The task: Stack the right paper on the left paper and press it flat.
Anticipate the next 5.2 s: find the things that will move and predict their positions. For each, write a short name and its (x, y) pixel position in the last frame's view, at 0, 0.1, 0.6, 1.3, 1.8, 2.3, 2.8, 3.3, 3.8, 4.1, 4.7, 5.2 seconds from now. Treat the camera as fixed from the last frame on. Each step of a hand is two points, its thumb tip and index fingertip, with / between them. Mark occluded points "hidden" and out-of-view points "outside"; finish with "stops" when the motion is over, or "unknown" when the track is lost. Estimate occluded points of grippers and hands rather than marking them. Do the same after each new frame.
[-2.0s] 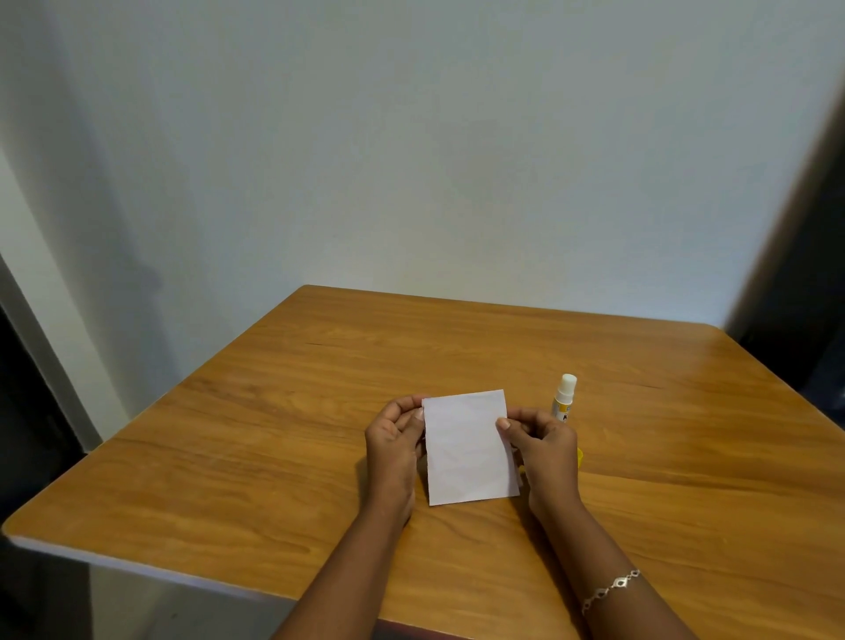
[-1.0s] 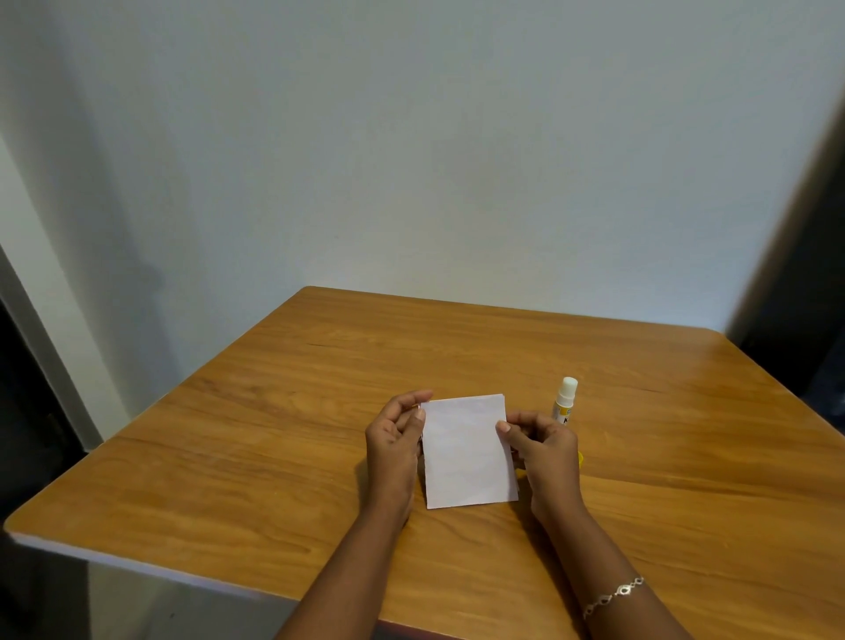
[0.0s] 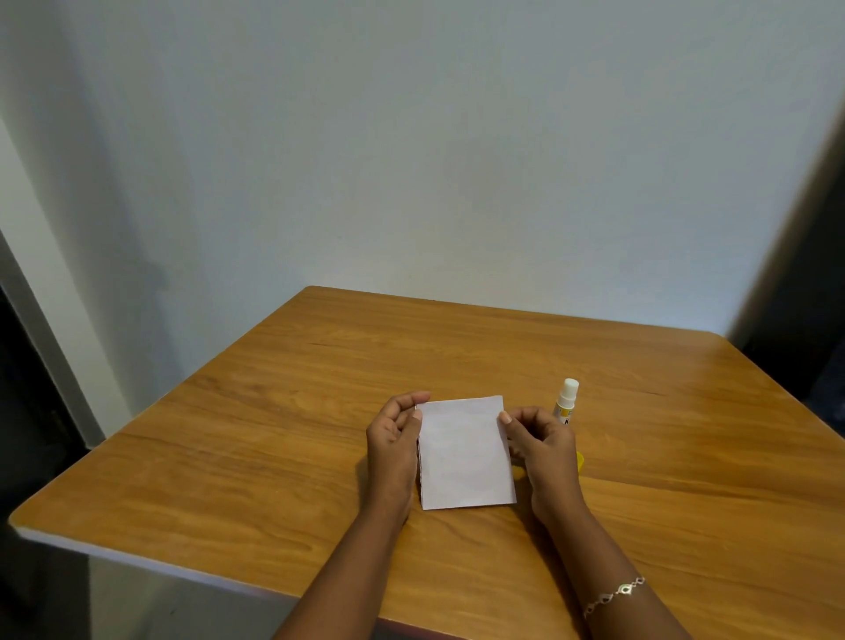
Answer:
stacked white paper squares: (463, 453) (462, 453) (462, 455) (468, 461) (463, 464) (465, 459) (462, 404) (466, 397) (468, 405) (471, 404) (465, 386) (472, 417)
left hand: (419, 408)/(430, 395) (418, 409)/(430, 396) (424, 407)/(432, 396) (430, 411)/(436, 403) (428, 416)/(424, 418) (455, 392)/(455, 392) (443, 353)/(445, 356) (436, 347)/(438, 348) (495, 350)/(484, 357) (478, 336)/(476, 347) (427, 323)/(435, 333) (506, 371)/(497, 366)
right hand: (500, 415)/(500, 419) (500, 415)/(499, 420) (495, 415)/(495, 425) (501, 412)/(496, 409) (497, 417)/(494, 415) (448, 396)/(450, 385) (473, 374)/(477, 371) (504, 362)/(510, 370) (484, 361)/(488, 368) (483, 374)/(485, 379) (516, 371)/(514, 379) (494, 375)/(497, 380)

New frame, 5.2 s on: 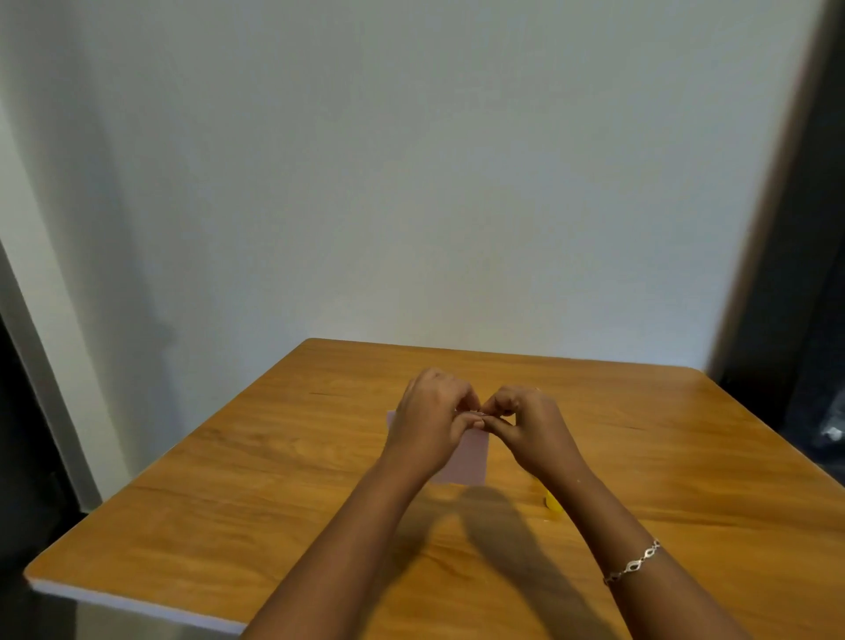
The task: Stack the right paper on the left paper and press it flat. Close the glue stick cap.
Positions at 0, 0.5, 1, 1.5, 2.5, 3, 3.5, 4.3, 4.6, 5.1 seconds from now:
stacked white paper squares: (456, 454) (447, 438) (447, 435) (463, 453) (442, 434) (450, 468) stops
glue stick: (540, 450) (540, 450) (540, 450) (540, 450) (540, 450) (540, 450) (540, 450) (540, 450) (546, 442) (479, 456)
left hand: (483, 410)/(475, 405) (461, 385)/(462, 390) (432, 386)/(432, 391) (485, 404)/(477, 408) (421, 418)/(426, 424) (457, 471)/(466, 459) (461, 485)/(459, 450) (475, 467)/(453, 450) (478, 471)/(463, 454) (490, 463)/(488, 437)
right hand: (473, 414)/(477, 419) (468, 418)/(476, 431) (485, 429)/(485, 440) (471, 425)/(478, 437) (490, 462)/(478, 457) (464, 535)/(466, 524) (470, 487)/(462, 450) (580, 460)/(571, 452) (539, 467)/(531, 446) (472, 477)/(463, 459)

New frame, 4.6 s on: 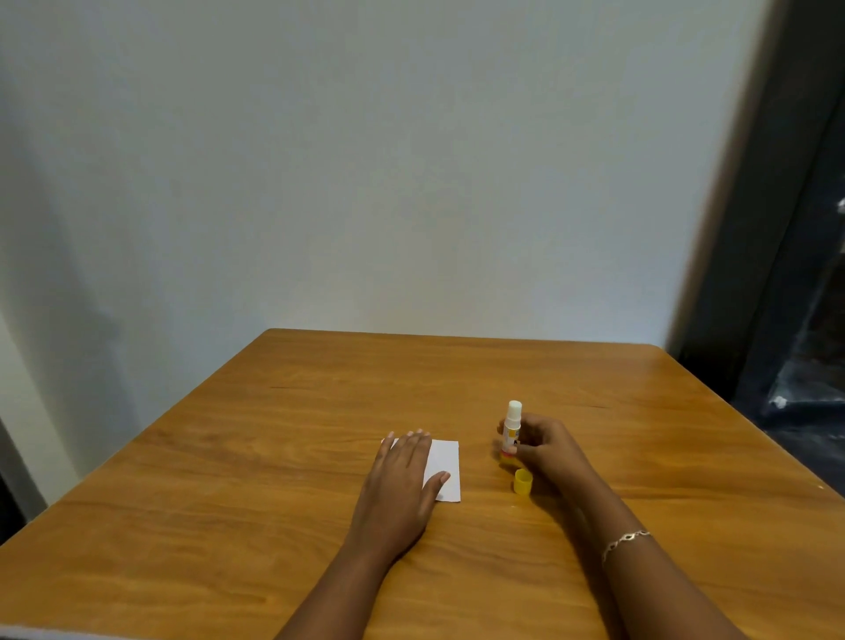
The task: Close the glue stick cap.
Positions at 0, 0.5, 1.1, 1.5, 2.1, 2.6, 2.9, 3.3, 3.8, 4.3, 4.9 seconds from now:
glue stick: (511, 431) (443, 453) (429, 464) (431, 467) (435, 465) stops
left hand: (444, 463)/(430, 444) (455, 455)/(453, 427) (451, 462)/(437, 454) (446, 461)/(436, 454) (439, 456)/(443, 447) (440, 460)/(440, 451) (439, 459)/(443, 447) (440, 458)/(447, 446) (441, 456)/(453, 445) (439, 453)/(450, 444) (442, 458)/(446, 451)
right hand: (506, 453)/(498, 432) (438, 470)/(428, 452) (425, 495)/(416, 455) (430, 494)/(415, 456) (424, 498)/(426, 487) (428, 497)/(434, 489) (423, 498)/(427, 482) (421, 503)/(434, 476) (432, 492)/(431, 472) (431, 496)/(436, 470) (426, 504)/(450, 489)

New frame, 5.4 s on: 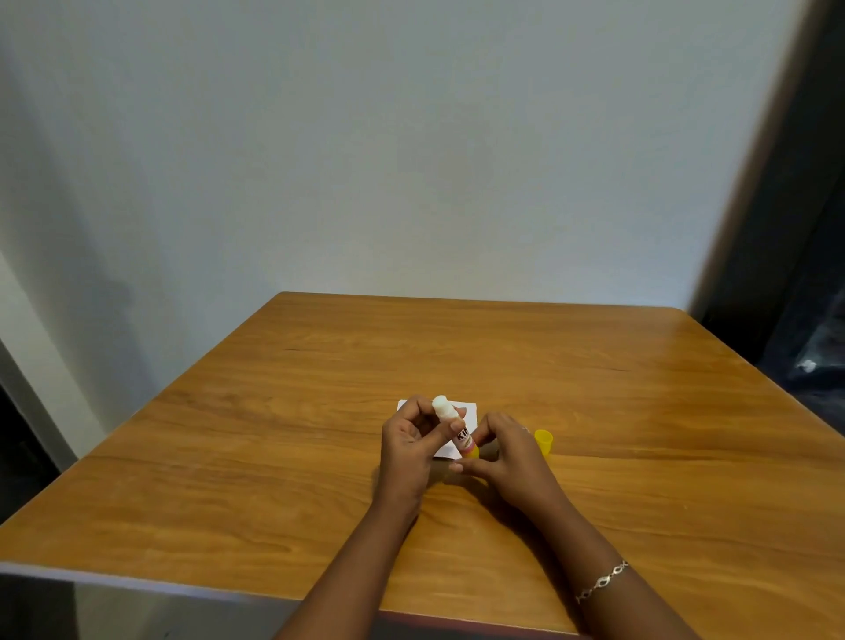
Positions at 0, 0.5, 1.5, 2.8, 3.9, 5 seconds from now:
glue stick: (457, 428) (456, 428) (454, 423) (437, 423) (457, 430) (449, 439)
yellow glue stick cap: (543, 442) (543, 442) (543, 442) hidden (498, 414) (469, 426)
left hand: (459, 421)/(448, 419) (460, 422)/(440, 423) (455, 415)/(451, 410) (453, 410)/(436, 406) (473, 434)/(472, 413) (479, 438)/(457, 423)
right hand: (447, 464)/(469, 445) (442, 467)/(469, 447) (447, 458)/(457, 434) (472, 462)/(477, 424) (494, 427)/(495, 403) (464, 423)/(460, 410)

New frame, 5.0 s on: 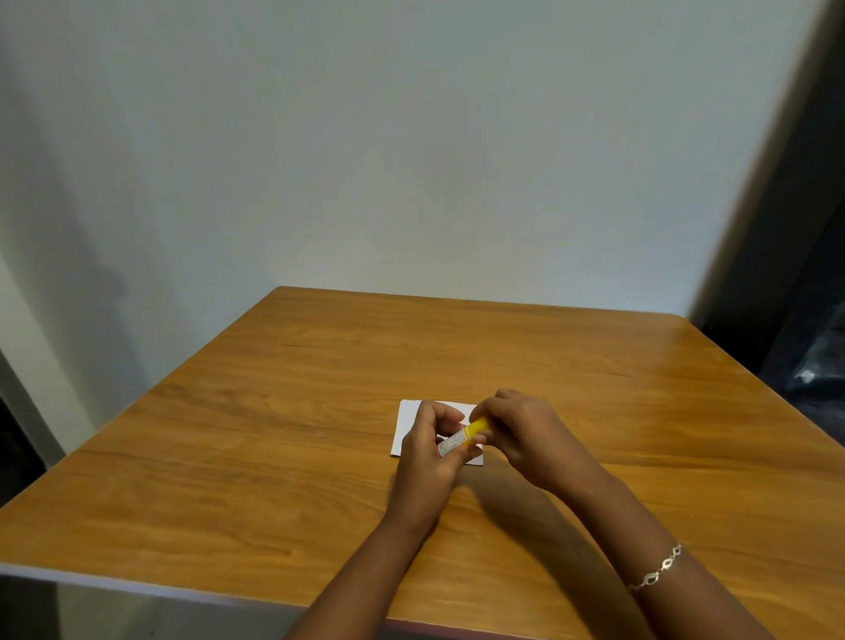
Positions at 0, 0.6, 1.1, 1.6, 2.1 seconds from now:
glue stick: (456, 441) (466, 436) (472, 434) (546, 403) (540, 414)
yellow glue stick cap: (477, 429) (491, 421) (493, 414) (558, 383) (542, 394)
left hand: (486, 441)/(465, 426) (490, 440)/(480, 415) (486, 445)/(481, 437) (455, 427)/(460, 404) (468, 436)/(461, 408)
right hand: (471, 425)/(466, 411) (478, 434)/(471, 419) (468, 422)/(483, 425) (538, 399)/(548, 400) (525, 416)/(540, 403)

